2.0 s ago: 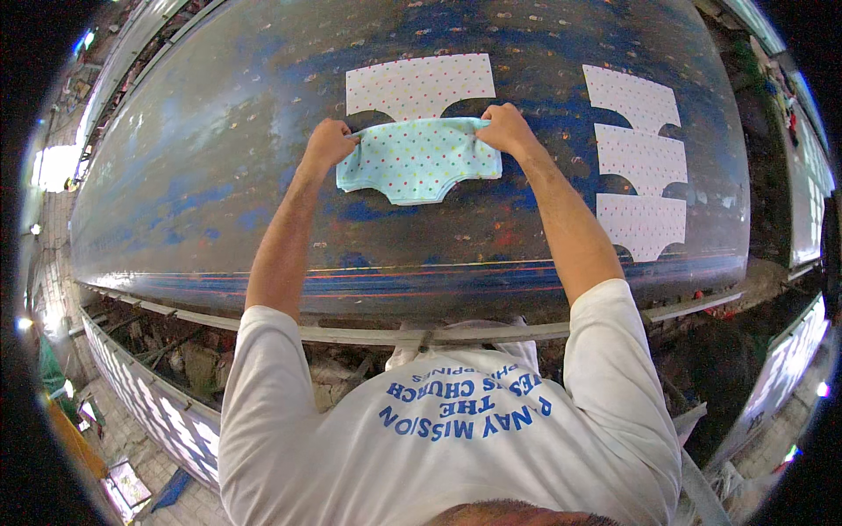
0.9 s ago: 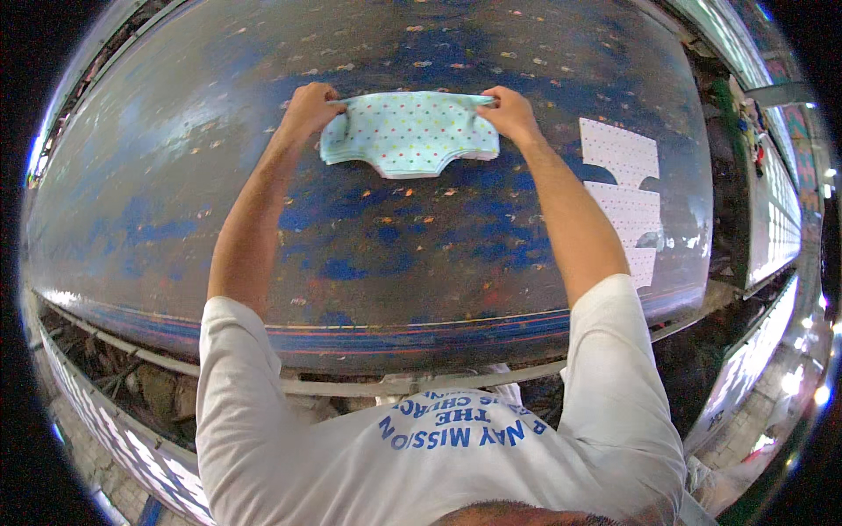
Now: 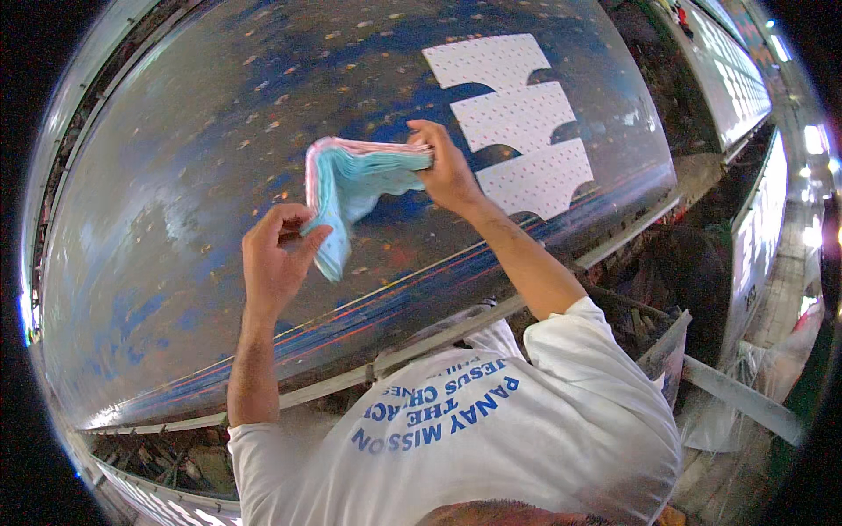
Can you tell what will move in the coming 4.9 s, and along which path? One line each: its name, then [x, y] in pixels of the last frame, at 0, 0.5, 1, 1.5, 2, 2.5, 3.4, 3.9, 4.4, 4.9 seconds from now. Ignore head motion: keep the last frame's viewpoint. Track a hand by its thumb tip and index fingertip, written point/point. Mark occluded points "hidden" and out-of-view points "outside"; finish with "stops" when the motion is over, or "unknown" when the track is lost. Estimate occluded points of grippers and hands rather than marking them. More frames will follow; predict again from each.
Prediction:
stack of light blue dotted fabric panels: [353, 178] [522, 204] [503, 196] [514, 191] [524, 175] [470, 135] [461, 82] [448, 81] [507, 121] [637, 126]
left hand: [325, 230]/[308, 216] [490, 206]/[476, 196] [466, 187]/[453, 181] [477, 187]/[468, 178] [480, 165]/[470, 156] [431, 117]/[417, 114] [422, 58]/[407, 53] [410, 64]/[396, 61] [463, 56]/[463, 44] [636, 54]/[631, 47]
right hand: [415, 164]/[414, 133] [583, 166]/[584, 146] [565, 155]/[562, 143] [571, 156]/[573, 143] [588, 135]/[587, 127] [529, 95]/[528, 86] [516, 48]/[513, 39] [515, 62]/[513, 53] [592, 131]/[600, 114] [687, 194]/[681, 188]

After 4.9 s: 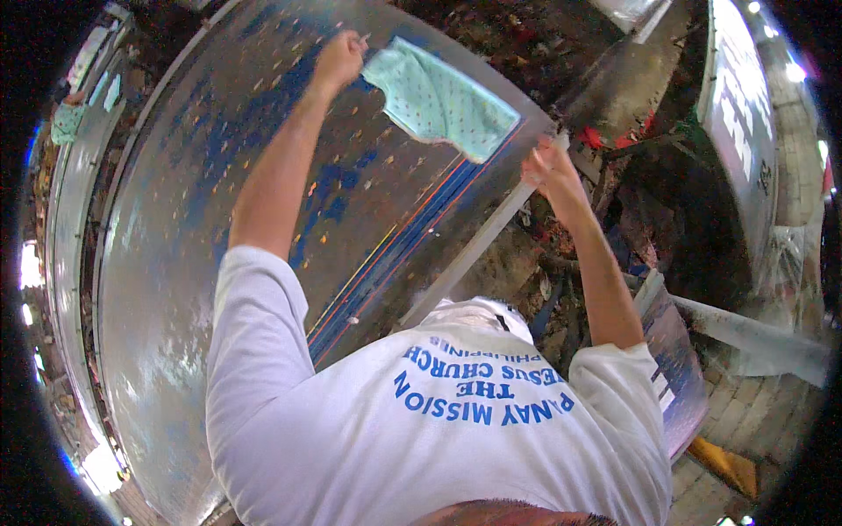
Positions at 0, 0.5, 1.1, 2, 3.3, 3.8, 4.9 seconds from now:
stack of pale pink dotted fabric panels: hidden [626, 392] [626, 392] [622, 393] [631, 403] [630, 403] [649, 418]
left hand: [362, 38]/[359, 32] [512, 302]/[516, 295] [574, 379]/[578, 380] [646, 360]/[652, 359] [657, 376]/[658, 374] [656, 379]/[658, 375] [674, 397]/[675, 396]
right hand: [535, 151]/[536, 141] [555, 374]/[556, 365] [556, 412]/[555, 407] [588, 424]/[587, 428] [605, 436]/[601, 439] [603, 437]/[599, 439] [618, 452]/[615, 454]

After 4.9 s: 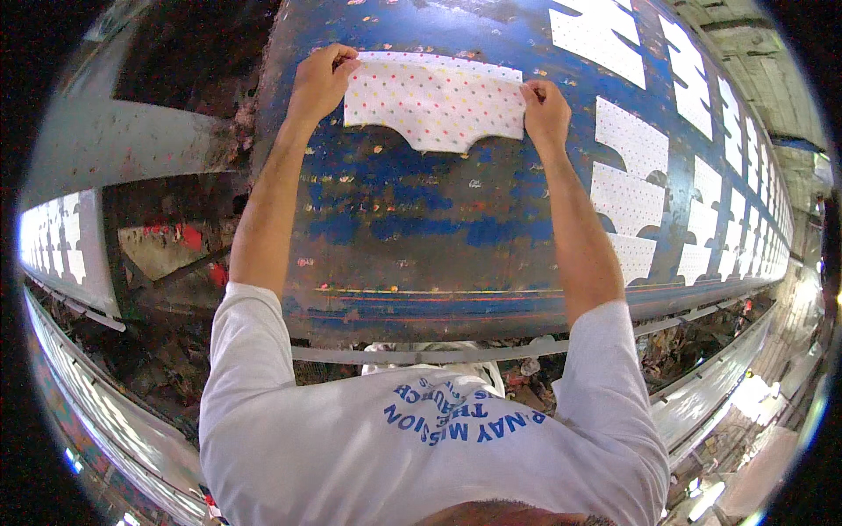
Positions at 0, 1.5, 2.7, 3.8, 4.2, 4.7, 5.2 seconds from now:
stack of pale pink dotted fabric panels: [434, 104] [627, 322] [621, 263] [611, 196] [609, 195] [606, 192] [647, 200]
left hand: [357, 60]/[354, 54] [567, 321]/[570, 316] [572, 232]/[573, 228] [554, 149]/[548, 145] [552, 149]/[547, 136] [553, 146]/[545, 139] [605, 149]/[609, 144]
right hand: [526, 88]/[531, 87] [656, 290]/[657, 285] [641, 238]/[644, 235] [641, 178]/[640, 174] [636, 182]/[636, 174] [635, 179]/[636, 172] [662, 182]/[663, 178]

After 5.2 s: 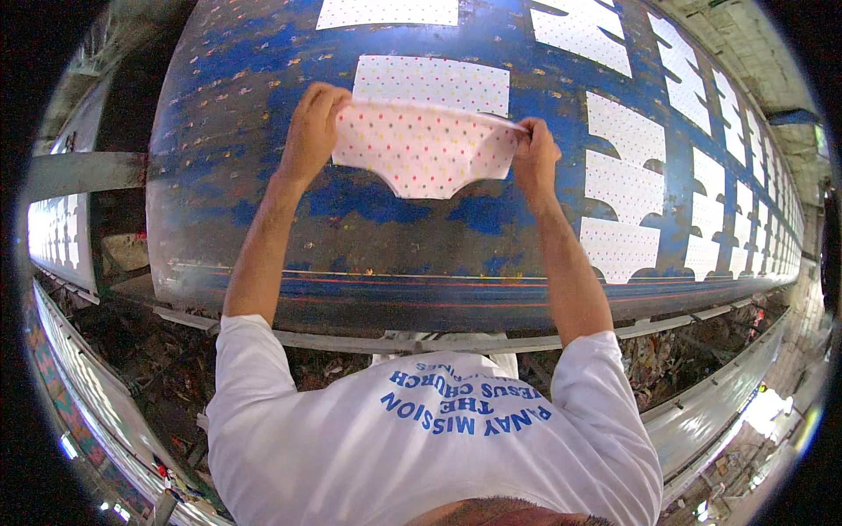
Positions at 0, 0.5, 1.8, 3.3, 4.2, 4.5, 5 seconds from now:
stack of pale pink dotted fabric panels: [424, 147] [431, 95] [434, 94] [594, 238] [594, 240] [602, 248] [651, 289]
left hand: [337, 105]/[342, 98] [366, 62]/[362, 57] [381, 79]/[380, 76] [553, 211]/[547, 204] [555, 197]/[549, 190] [571, 206]/[568, 202] [660, 301]/[662, 294]
right hand: [517, 132]/[520, 127] [506, 80]/[509, 75] [487, 102]/[492, 91] [637, 227]/[640, 221] [638, 266]/[643, 256] [637, 279]/[637, 274] [645, 302]/[649, 301]

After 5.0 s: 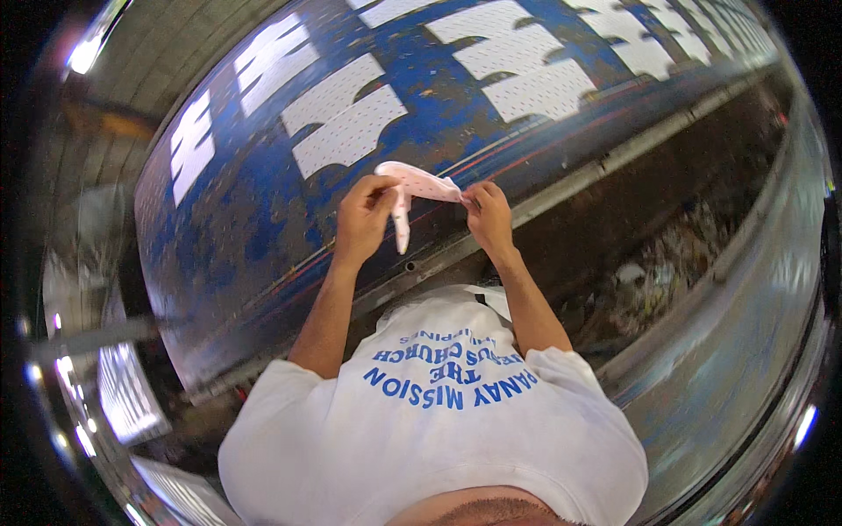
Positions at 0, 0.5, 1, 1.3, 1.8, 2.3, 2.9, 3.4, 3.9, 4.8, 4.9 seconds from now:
stack of pale pink dotted fabric panels: [412, 188] [405, 193] [359, 155] [352, 144] [358, 147] [349, 141] [341, 108] [339, 100] [513, 121] [535, 109] [536, 109]
left hand: [394, 193]/[396, 184] [350, 195]/[349, 187] [293, 176]/[289, 176] [297, 155]/[293, 156] [305, 157]/[300, 158] [290, 149]/[293, 150] [292, 120]/[288, 119] [309, 117]/[309, 112] [473, 151]/[474, 146] [479, 108]/[472, 108] [483, 107]/[476, 102]
right hand: [470, 200]/[468, 195] [485, 172]/[485, 165] [417, 104]/[412, 102] [394, 94]/[394, 91] [401, 96]/[397, 91] [401, 94]/[401, 91] [379, 64]/[377, 60] [377, 79]/[372, 76] [563, 106]/[561, 102] [566, 81]/[564, 73] [567, 81]/[566, 75]

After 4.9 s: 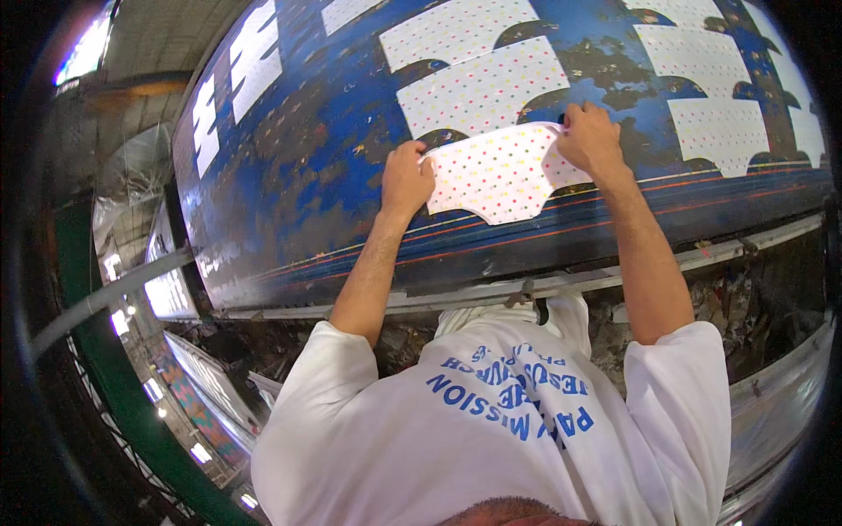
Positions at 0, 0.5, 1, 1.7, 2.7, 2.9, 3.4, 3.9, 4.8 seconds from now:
stack of pale pink dotted fabric panels: [497, 171] [510, 164] [504, 151] [482, 96] [465, 37] [466, 35] [468, 35] [538, 54] [735, 153]
left hand: [428, 160]/[423, 151] [438, 151]/[433, 147] [417, 143]/[415, 136] [406, 97]/[400, 98] [388, 36]/[384, 36] [395, 34]/[390, 34] [395, 41]/[391, 37] [504, 109]/[496, 85] [692, 140]/[685, 135]
right hand: [569, 132]/[573, 119] [579, 122]/[579, 113] [593, 93]/[596, 92] [541, 51]/[539, 40] outside outside [517, 3]/outside [598, 64]/[601, 56] [768, 135]/[767, 129]

